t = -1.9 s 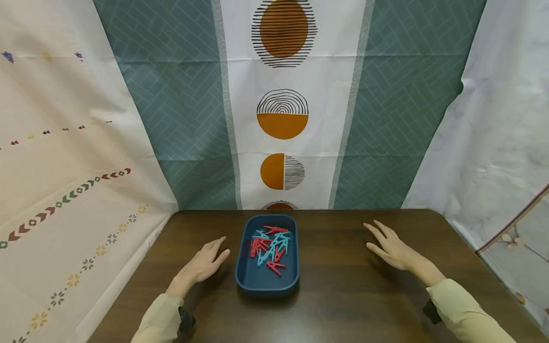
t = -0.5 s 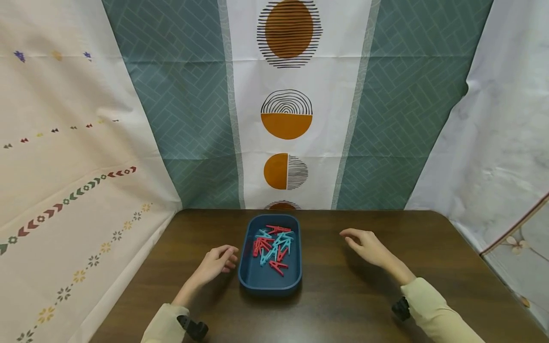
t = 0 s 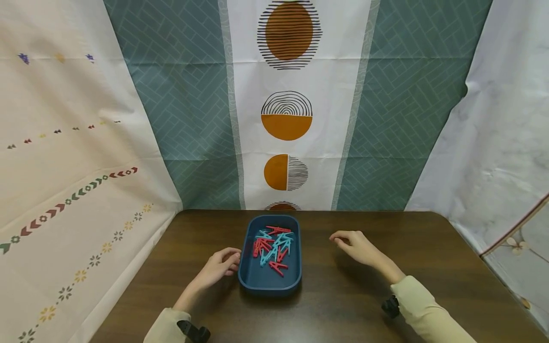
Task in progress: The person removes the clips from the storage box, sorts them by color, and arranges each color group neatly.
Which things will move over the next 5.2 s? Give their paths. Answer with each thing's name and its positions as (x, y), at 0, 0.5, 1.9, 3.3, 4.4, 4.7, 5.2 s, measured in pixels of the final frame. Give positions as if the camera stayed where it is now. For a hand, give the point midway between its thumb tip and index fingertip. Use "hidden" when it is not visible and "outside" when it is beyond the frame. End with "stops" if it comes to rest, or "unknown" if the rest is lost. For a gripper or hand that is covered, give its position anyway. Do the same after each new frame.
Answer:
red clothespin: (278, 268) (278, 268) (278, 268) (270, 260) (300, 236) (309, 233) (326, 240)
right hand: (330, 241) (317, 240) (278, 257) (271, 264) (298, 240) (307, 239) (325, 246)

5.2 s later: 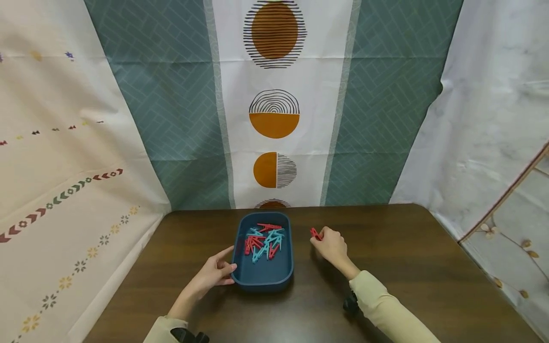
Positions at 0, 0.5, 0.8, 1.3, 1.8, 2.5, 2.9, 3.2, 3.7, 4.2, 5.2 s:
red clothespin: (274, 252) (274, 252) (274, 252) (274, 252) (274, 252) (274, 252) (274, 252) (271, 255) (267, 263) (270, 248) (289, 240)
right hand: (315, 241) (317, 245) (317, 244) (319, 234) (295, 231) (273, 247) (272, 245) (273, 251) (269, 261) (273, 249) (289, 246)

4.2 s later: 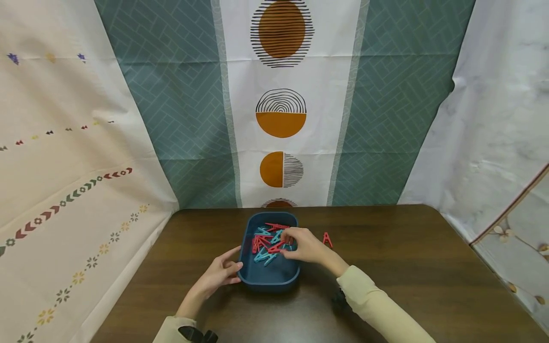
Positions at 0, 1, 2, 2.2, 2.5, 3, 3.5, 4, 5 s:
red clothespin: (276, 248) (295, 241) (330, 229) (335, 228) (340, 232) (342, 238) (338, 238) stops
right hand: (278, 248) (295, 245) (330, 234) (333, 234) (338, 238) (340, 243) stops

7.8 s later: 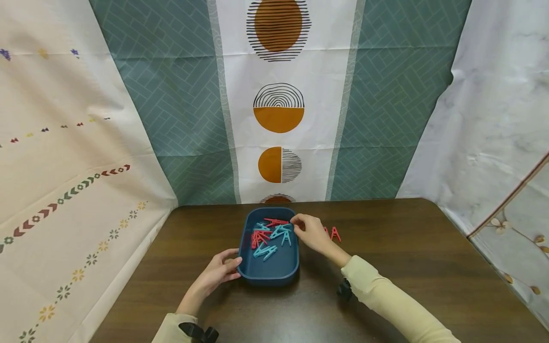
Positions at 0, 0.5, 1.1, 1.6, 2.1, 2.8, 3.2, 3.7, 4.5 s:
red clothespin: (262, 234) (262, 234) (262, 234) (262, 234) (264, 234) (267, 228) (271, 223) (278, 220) (295, 220)
right hand: (290, 225) (278, 228) (271, 232) (264, 233) (267, 239) (269, 230) (272, 226) (279, 225) (297, 225)

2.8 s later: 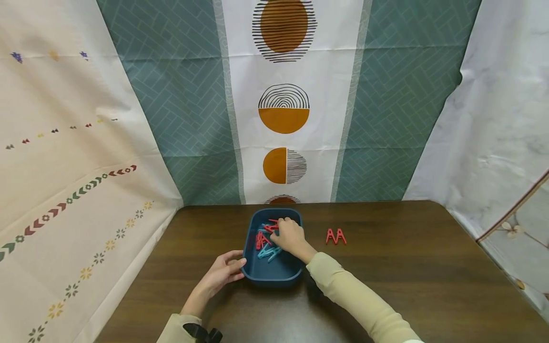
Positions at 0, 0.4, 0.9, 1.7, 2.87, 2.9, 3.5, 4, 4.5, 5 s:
red clothespin: (271, 229) (276, 224) (283, 221) (300, 221) (342, 227) (344, 227) (353, 233) stops
right hand: (273, 231) (277, 228) (284, 226) (301, 227) (342, 234) (343, 234) (353, 243) stops

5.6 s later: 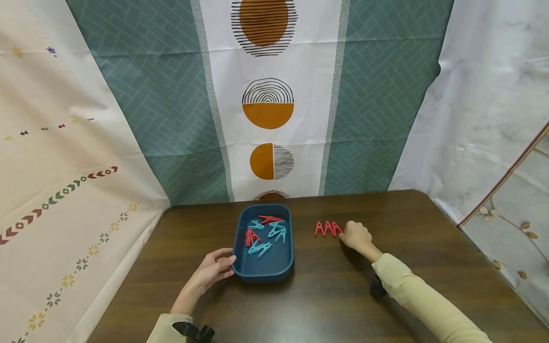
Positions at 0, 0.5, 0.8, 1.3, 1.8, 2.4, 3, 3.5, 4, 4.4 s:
right hand: (342, 238) (342, 238) (342, 235) (313, 218) (286, 220) (262, 237) (245, 245) unknown

